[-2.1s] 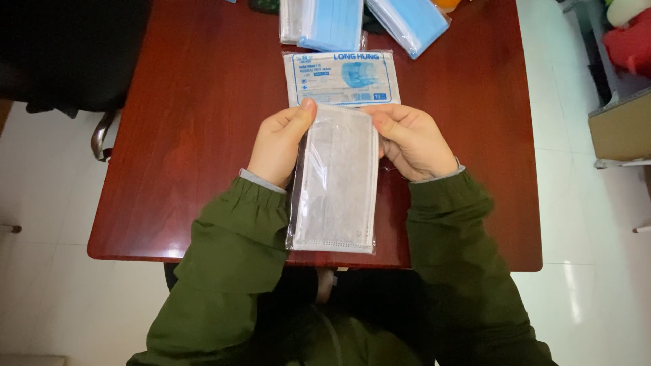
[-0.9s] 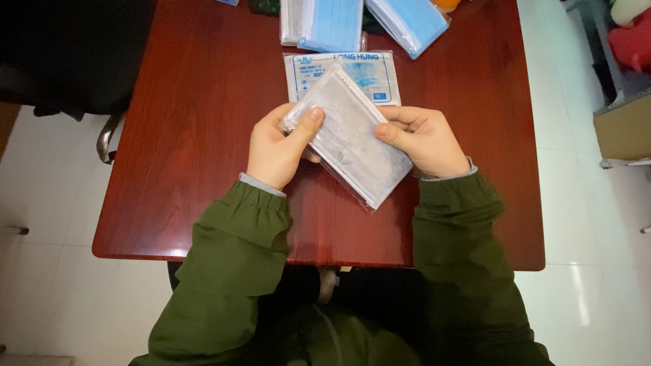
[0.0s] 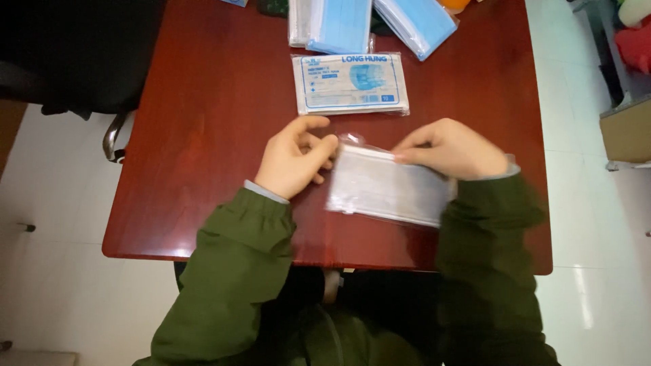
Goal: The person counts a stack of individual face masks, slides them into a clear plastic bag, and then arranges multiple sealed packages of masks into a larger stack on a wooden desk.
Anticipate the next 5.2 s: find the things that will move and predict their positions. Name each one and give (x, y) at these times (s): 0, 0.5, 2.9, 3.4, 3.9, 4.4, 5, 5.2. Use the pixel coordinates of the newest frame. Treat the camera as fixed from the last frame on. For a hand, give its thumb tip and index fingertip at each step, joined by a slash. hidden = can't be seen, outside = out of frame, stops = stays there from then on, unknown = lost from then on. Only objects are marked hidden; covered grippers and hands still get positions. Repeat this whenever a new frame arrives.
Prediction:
white mask pack in clear plastic: (390, 185) (393, 178) (393, 178) (393, 178) (393, 178) (500, 168) (509, 105) (509, 105)
white mask pack in clear plastic: (350, 83) (350, 83) (350, 83) (350, 83) (350, 83) (350, 83) (351, 185) (354, 185)
white mask pack in clear plastic: hidden hidden hidden (371, 9) (350, 40) stops
white mask pack in clear plastic: (298, 22) (298, 22) outside (306, 15) (290, 93) (245, 54) stops
blue mask pack in clear plastic: (340, 24) (340, 24) outside (349, 63) (303, 87) (294, 89) (274, 106) (278, 112)
blue mask pack in clear plastic: hidden hidden hidden (400, 52) (372, 82) stops
blue mask pack in clear plastic: (417, 22) (417, 22) (417, 22) (452, 36) (446, 63) stops
left hand: (335, 141)/(329, 125) (325, 141)/(331, 137) outside (317, 36)/(309, 52) (229, 71)/(252, 66) (267, 93)/(237, 64) (251, 99)/(190, 80) (256, 105)/(188, 79)
right hand: (394, 157)/(391, 155) (346, 109)/(354, 88) outside (403, 68)/(407, 75) (448, 225)/(433, 166) (521, 192)/(523, 191) (365, 198)/(392, 136) (366, 195)/(395, 147)

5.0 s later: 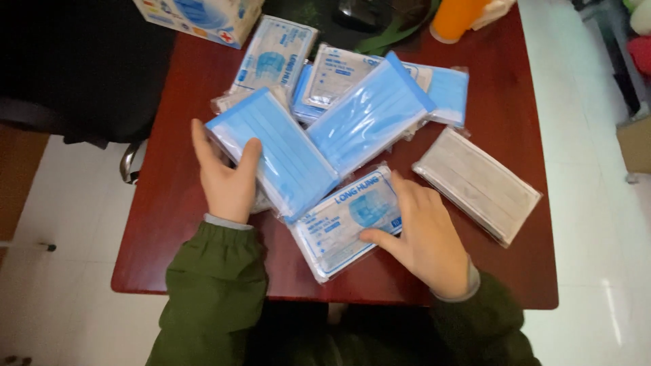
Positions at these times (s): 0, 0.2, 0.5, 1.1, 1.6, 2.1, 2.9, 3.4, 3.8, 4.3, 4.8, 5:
white mask pack in clear plastic: (476, 185) (476, 185) (476, 185) (476, 178) (491, 190) (396, 236) (398, 233) (383, 249) (386, 261) (394, 259) (395, 241) (388, 229)
white mask pack in clear plastic: (351, 223) (354, 223) (418, 193) (366, 182) (368, 189) (334, 177) (370, 170) (397, 191) (396, 203) (392, 195) (391, 188) (385, 180)
white mask pack in clear plastic: (346, 75) (346, 75) (346, 75) (346, 75) (346, 75) (346, 75) (346, 75) (346, 75) (346, 75) (359, 76) (574, 55) (451, 229)
blue mask pack in clear plastic: (273, 153) (276, 159) (266, 165) (243, 189) stops
left hand: (253, 141)/(196, 123) (258, 145)/(194, 123) (323, 207)/(298, 156) (334, 196)/(299, 144) (327, 190)/(307, 147) (324, 193)/(318, 153) (323, 192)/(325, 159) (350, 236)/(345, 190) (365, 245)/(349, 199) (365, 243)/(343, 194) (362, 236)/(342, 189) (356, 225)/(339, 181)
right hand: (365, 235)/(392, 173) (366, 233)/(395, 183) (462, 185)/(449, 165) (502, 214)/(513, 173) (527, 219)/(509, 201) (446, 216)/(437, 208) (370, 246)/(365, 213) (461, 251)/(490, 215) (477, 184)/(462, 150) (404, 85)/(409, 82) (619, 77)/(617, 12) (495, 201)/(490, 182)

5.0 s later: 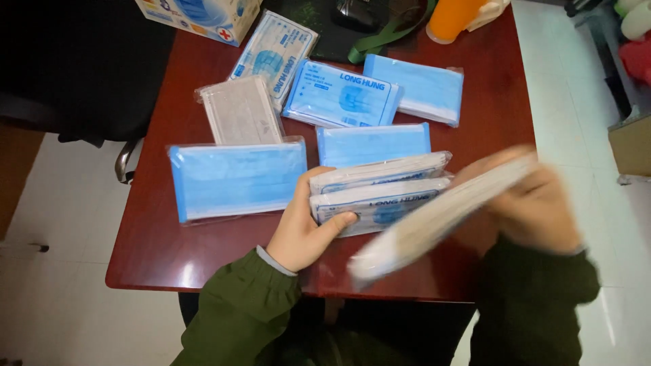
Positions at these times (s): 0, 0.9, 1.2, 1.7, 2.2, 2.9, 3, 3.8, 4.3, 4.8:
white mask pack in clear plastic: (378, 203) (378, 195) (372, 208) (371, 225) (344, 226) (319, 238) (315, 233) (321, 240) stops
white mask pack in clear plastic: (378, 172) (378, 176) (371, 187) (371, 204) (344, 202) (322, 215) (318, 210) (323, 218) stops
white mask pack in clear plastic: (442, 216) (383, 218) (375, 233) (373, 251) (342, 265) (310, 276) (306, 272) (308, 279) (311, 276) (314, 275)
white mask pack in clear plastic: (240, 112) (240, 112) (240, 112) (240, 112) (240, 112) (240, 112) (240, 112) (243, 129) (364, 93) (375, 91)
blue mask pack in clear plastic: (239, 180) (239, 180) (239, 180) (239, 180) (239, 180) (356, 59) (408, 53) (396, 56) stops
blue mask pack in clear plastic: (373, 144) (373, 144) (373, 144) (374, 151) (433, 78) (460, 87) stops
left hand: (350, 215)/(333, 172) (352, 234)/(325, 163) (353, 256)/(302, 172) (343, 267)/(320, 207) (311, 272)/(296, 204) (282, 281)/(271, 207) (281, 279)/(269, 206) (288, 292)/(276, 213) (287, 285)/(275, 206) (288, 290)/(272, 212)
right hand: (485, 188)/(480, 171) (396, 236)/(421, 168) (403, 245)/(418, 182) (406, 155)/(432, 130) (456, 94)/(485, 75) (395, 74)/(403, 89) (429, 72)/(429, 89) (256, 118)/(266, 105) (359, 127)/(360, 90) (396, 114)/(372, 89)

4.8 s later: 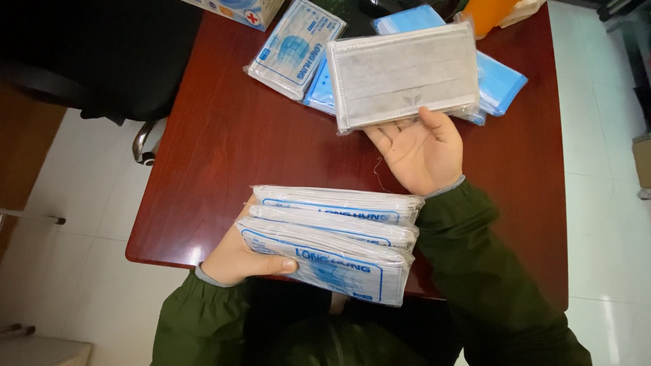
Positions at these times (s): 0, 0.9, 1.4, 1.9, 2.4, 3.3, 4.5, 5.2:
white mask pack in clear plastic: (334, 225) (326, 215) (327, 219) (334, 227) (332, 218) (323, 209) (333, 224) (339, 226)
white mask pack in clear plastic: (338, 202) (328, 190) (330, 193) (338, 202) (332, 191) (325, 187) (337, 201) (335, 202)
white mask pack in clear plastic: (325, 261) (318, 252) (317, 257) (326, 262) (325, 246) (322, 234) (331, 247) (337, 248)
white mask pack in clear plastic: (404, 77) (379, 150) (353, 126) (351, 127) (328, 142) (280, 161) (299, 183) (327, 182)
white mask pack in clear plastic: (296, 48) (296, 48) (296, 48) (296, 48) (296, 48) (287, 50) (287, 164) (330, 164)
left hand: (298, 275)/(287, 197) (298, 262)/(281, 189) (291, 262)/(278, 188) (296, 275)/(281, 198) (294, 263)/(277, 199) (295, 245)/(273, 191) (305, 255)/(284, 198) (310, 256)/(242, 158)
right hand: (420, 106)/(396, 80) (423, 130)/(402, 124) (388, 125)/(366, 116) (388, 132)/(384, 147) (375, 120)/(372, 112) (284, 44)/(331, 18) (313, 165)/(306, 166) (372, 284)/(416, 171)

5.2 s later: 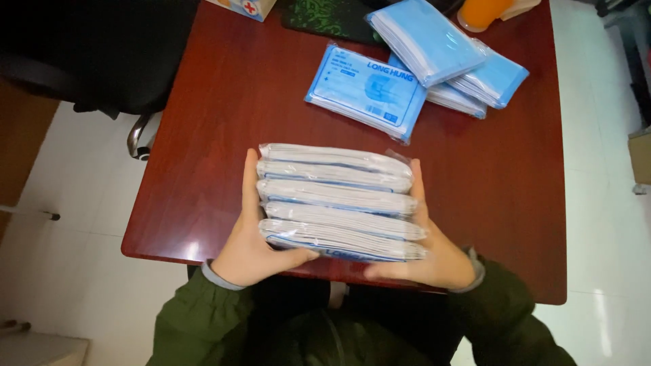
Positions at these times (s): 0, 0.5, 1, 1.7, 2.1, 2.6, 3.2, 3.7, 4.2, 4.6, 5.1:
white mask pack in clear plastic: (344, 221) (372, 207) (486, 148) (482, 145) (541, 164) (483, 137) (505, 152) (501, 162) (495, 145) (321, 153) (291, 145)
white mask pack in clear plastic: (338, 197) (368, 187) (468, 150) (465, 149) (524, 178) (464, 139) (496, 162) (493, 170) (487, 134) (312, 130) (282, 122)
white mask pack in clear plastic: (342, 243) (375, 233) (558, 153) (553, 137) (546, 124) (552, 142) (522, 110) (515, 118) (496, 184) (326, 176) (299, 166)
white mask pack in clear plastic: (334, 176) (366, 169) (458, 154) (456, 153) (514, 189) (453, 143) (496, 170) (492, 175) (400, 143) (306, 110) (270, 104)
white mask pack in clear plastic: (336, 158) (365, 155) (446, 155) (446, 163) (506, 198) (500, 189) (492, 178) (489, 180) (395, 138) (299, 95) (265, 90)
left hand: (315, 251)/(245, 152) (349, 259)/(287, 150) (510, 182)/(477, 146) (477, 181)/(448, 141) (423, 156)/(421, 138) (508, 155)/(447, 132) (470, 119)/(436, 104) (476, 137)/(443, 107) (437, 206)/(419, 133) (307, 210)/(248, 119) (281, 191)/(223, 119)
right hand: (376, 280)/(421, 166) (406, 257)/(451, 158) (600, 146)/(558, 148) (643, 120)/(627, 119) (596, 142)/(596, 121) (587, 163)/(573, 128) (583, 121)/(563, 98) (587, 113)/(539, 126) (551, 200)/(542, 132) (369, 163)/(391, 71) (331, 159)/(335, 88)

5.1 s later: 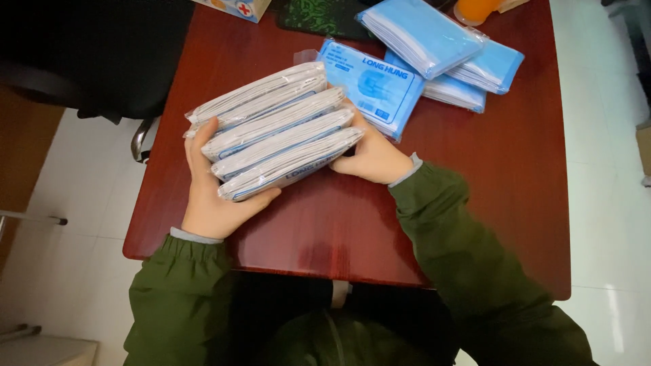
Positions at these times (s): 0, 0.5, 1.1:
white mask pack in clear plastic: (284, 145) (284, 145) (259, 94)
white mask pack in clear plastic: (275, 123) (275, 123) (244, 78)
white mask pack in clear plastic: (292, 166) (292, 166) (270, 114)
white mask pack in clear plastic: (260, 105) (258, 105) (225, 67)
white mask pack in clear plastic: (255, 91) (254, 90) (212, 55)
left hand: (274, 192)/(213, 121) (278, 195)/(228, 132) (264, 140)/(205, 109)

